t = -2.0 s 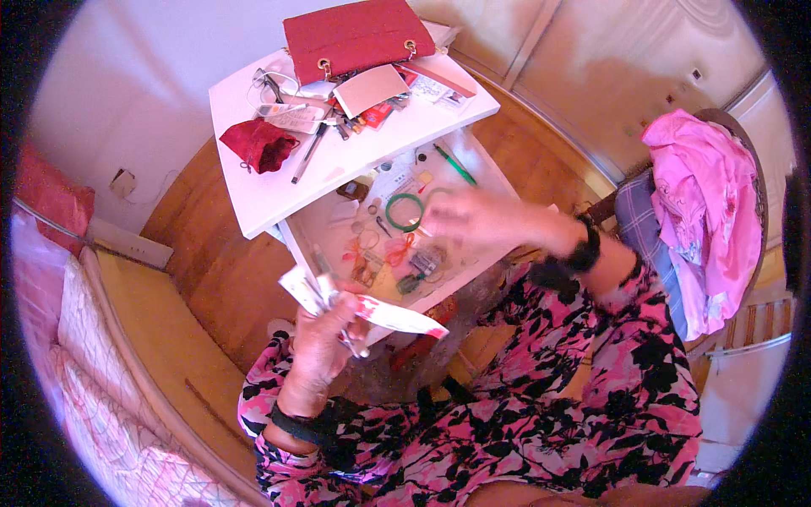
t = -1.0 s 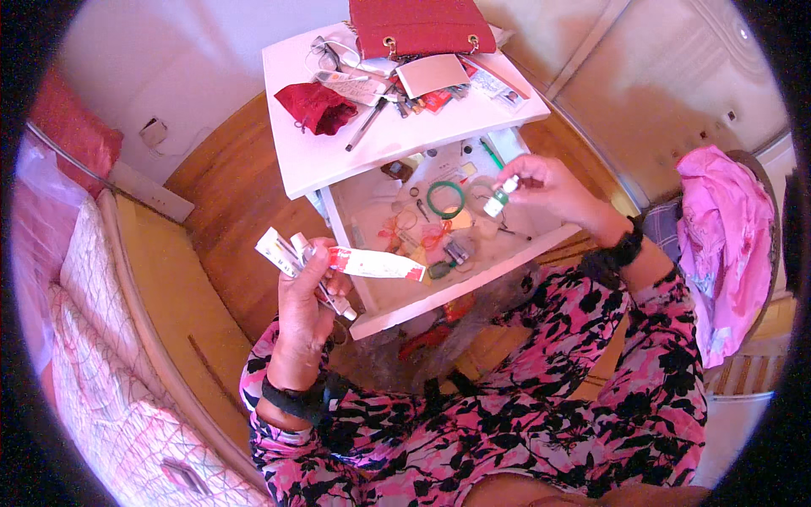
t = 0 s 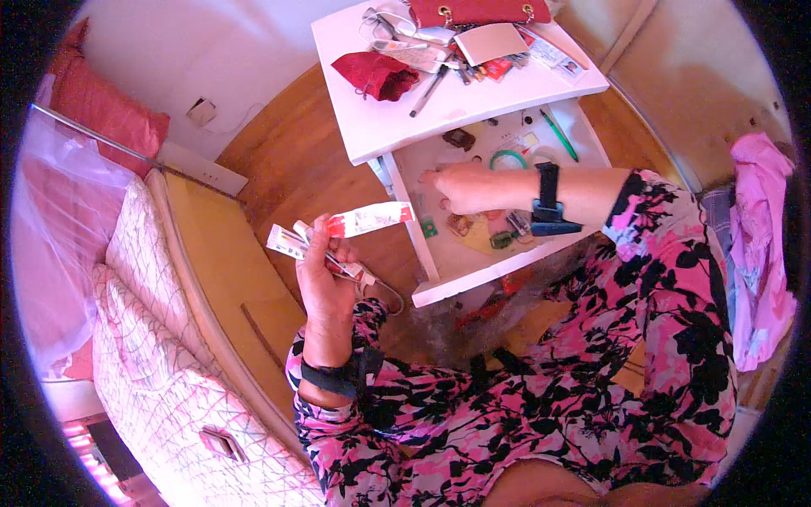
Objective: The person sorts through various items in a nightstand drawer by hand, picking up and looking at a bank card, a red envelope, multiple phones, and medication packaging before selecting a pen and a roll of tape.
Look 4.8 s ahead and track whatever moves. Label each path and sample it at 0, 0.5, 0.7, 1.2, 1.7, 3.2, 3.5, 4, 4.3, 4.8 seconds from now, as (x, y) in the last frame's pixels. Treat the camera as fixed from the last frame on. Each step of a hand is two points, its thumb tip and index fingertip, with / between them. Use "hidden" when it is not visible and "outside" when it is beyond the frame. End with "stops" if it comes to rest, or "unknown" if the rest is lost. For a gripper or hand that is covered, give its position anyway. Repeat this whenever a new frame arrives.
bunch of red and white ointment tubes: (327, 242) (322, 253) (339, 247) (408, 239) (436, 248) (459, 247) (454, 243) (447, 233) (440, 229) (375, 227)
white tube with green cap: (424, 215) (433, 207) (450, 183) (514, 214) (542, 220) (520, 235) (510, 226) (499, 207) (514, 195) hidden
left hand: (319, 224)/(327, 222) (313, 236)/(321, 232) (334, 229)/(342, 225) (410, 225)/(417, 225) (447, 237)/(449, 235) (469, 233)/(472, 225) (463, 227)/(463, 224) (451, 219)/(452, 214) (444, 213)/(450, 208) (372, 199)/(381, 192)
right hand: (446, 204)/(438, 187) (461, 190)/(457, 185) (479, 169)/(478, 174) (511, 168)/(512, 190) (499, 167)/(505, 192) (477, 221)/(467, 218) (474, 221)/(458, 212) (476, 215)/(457, 199) (476, 222)/(462, 206) (521, 310)/(509, 319)

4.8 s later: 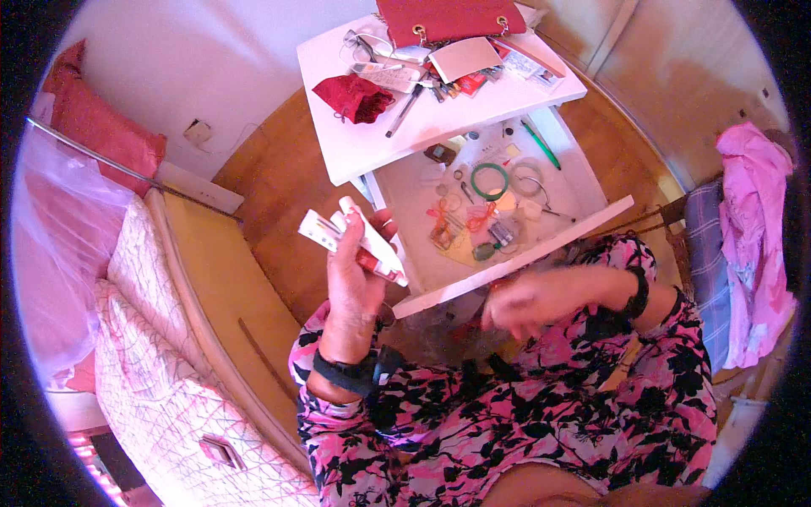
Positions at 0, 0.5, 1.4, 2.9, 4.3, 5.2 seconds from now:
bunch of red and white ointment tubes: (356, 243) (366, 255) (365, 249) (358, 259) (347, 260) (351, 264)
pack of gray batteries: (502, 233) (502, 233) (506, 236) (498, 87) stops
folded banknote: (445, 233) (445, 233) (445, 233) (445, 233) (445, 233) (456, 204)
orange string: (440, 215) (440, 215) (440, 215) (440, 215) (428, 213) (448, 181)
left hand: (351, 217)/(361, 211) (367, 236)/(370, 225) (364, 228)/(374, 224) (363, 242)/(369, 232) (356, 244)/(365, 236) (362, 247)/(366, 239)
right hand: (499, 320)/(490, 328) (511, 355)/(499, 339) (519, 240)/(498, 220) (515, 101)/(526, 102) (451, 214)/(439, 212) (463, 192)/(466, 190)

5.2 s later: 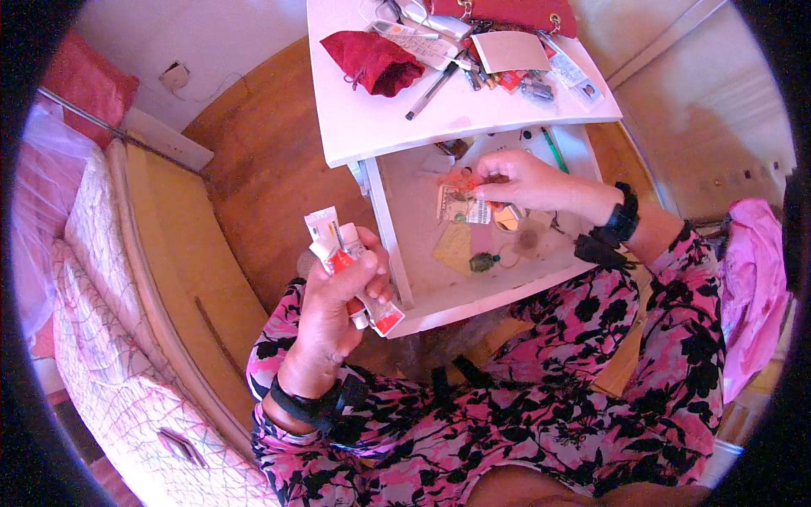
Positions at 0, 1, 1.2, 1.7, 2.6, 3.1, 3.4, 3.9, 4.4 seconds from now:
bunch of red and white ointment tubes: (351, 273) (299, 181) (299, 151) (295, 132) (477, 225) (438, 214) (447, 219) (461, 229) (359, 171)
folded banknote: (464, 205) (342, 141) (349, 131) (357, 113) (370, 109) stops
orange string: (464, 180) (602, 168) (592, 171) (594, 177) (536, 197) (508, 217) (511, 216) (499, 214) (425, 163)
small pink trinket: hidden (598, 219) (593, 222) (595, 230) (548, 243) (542, 248) (543, 247) (534, 248) (537, 256)
left hand: (369, 255)/(371, 241) (313, 150)/(309, 149) (332, 126)/(324, 133) (326, 113)/(317, 105) (519, 236)/(506, 214) (469, 205)/(453, 186) (476, 208)/(463, 192) (499, 229)/(488, 210) (391, 148)/(387, 143)
right hand: (476, 195)/(479, 193) (593, 186)/(585, 184) (588, 192)/(578, 193) (588, 201)/(580, 197) (537, 221)/(530, 212) (531, 225)/(520, 220) (532, 223)/(519, 212) (522, 230)/(517, 219) (522, 243)/(518, 231)

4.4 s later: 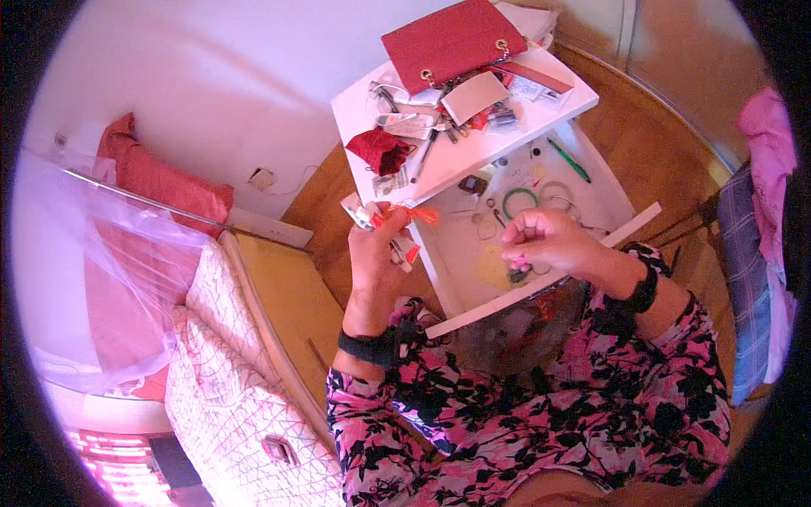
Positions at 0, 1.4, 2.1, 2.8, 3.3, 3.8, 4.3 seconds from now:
bunch of red and white ointment tubes: (380, 231) (343, 206) (332, 211) (362, 313) (396, 329) (424, 334) (459, 359)
orange string: (419, 214) (387, 184) stops
small pink trinket: (517, 261) (528, 235) (530, 234) (533, 352) hidden hidden hidden
left hand: (397, 210)/(394, 208) (354, 186)/(359, 176) (346, 191)/(343, 183) (336, 295)/(340, 269) (371, 306)/(386, 291) (425, 328)/(443, 298) (473, 380)/(493, 346)
right hand: (510, 253)/(506, 245) (528, 229)/(525, 220) (532, 223)/(528, 217) (534, 349)/(530, 350) (527, 353)/(531, 350) (546, 243)/(540, 233) (487, 194)/(471, 169)

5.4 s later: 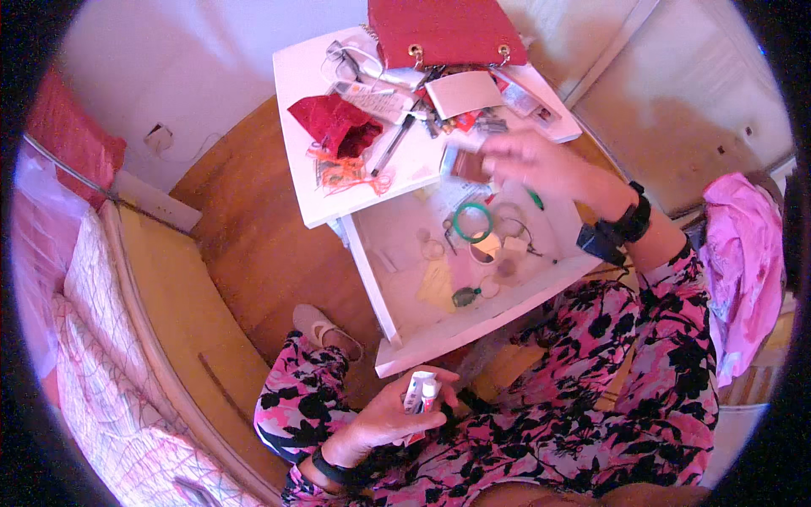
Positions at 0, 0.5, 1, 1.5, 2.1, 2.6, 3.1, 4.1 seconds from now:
small brown case: (465, 165) (462, 78) stops
black-headed key: hidden hidden hidden hidden hidden (476, 186) (427, 216) (427, 216)
right hand: (487, 166)/(480, 169) (478, 81)/(478, 87) (502, 185)/(485, 169) (478, 161)/(478, 151) (461, 176)/(463, 164) (482, 187)/(481, 185) (472, 195)/(461, 194) (401, 177)/(396, 172)

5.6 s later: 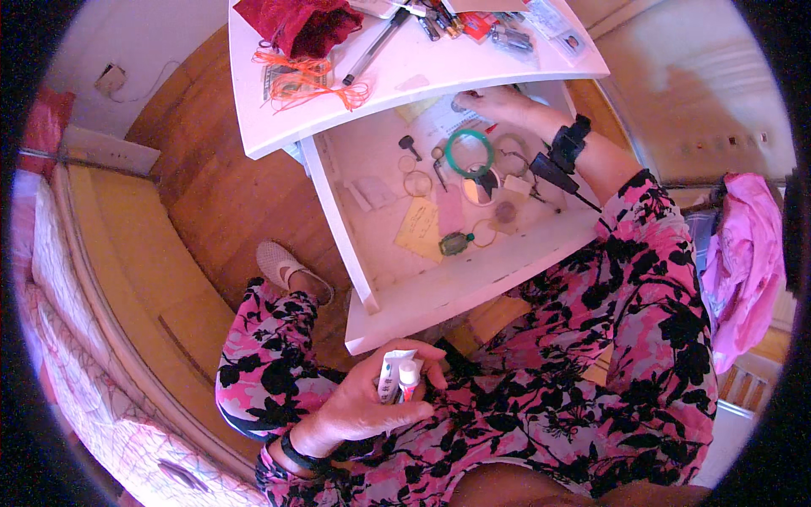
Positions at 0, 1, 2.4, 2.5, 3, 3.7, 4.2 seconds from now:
bunch of red and white ointment tubes: (399, 378) (400, 373) (416, 356) (416, 343) (459, 376) (453, 374) (457, 380)
left hand: (434, 412)/(443, 354) (433, 406)/(440, 350) (393, 328)/(427, 272) (399, 310)/(433, 262) (463, 355)/(491, 311) (450, 352)/(478, 307) (453, 353)/(482, 309)
right hand: (460, 98)/(465, 95) (497, 75)/(503, 60) (538, 150)/(530, 173) (523, 193)/(511, 215) (522, 336)/(503, 314) (465, 379)/(456, 365) (464, 382)/(453, 371)

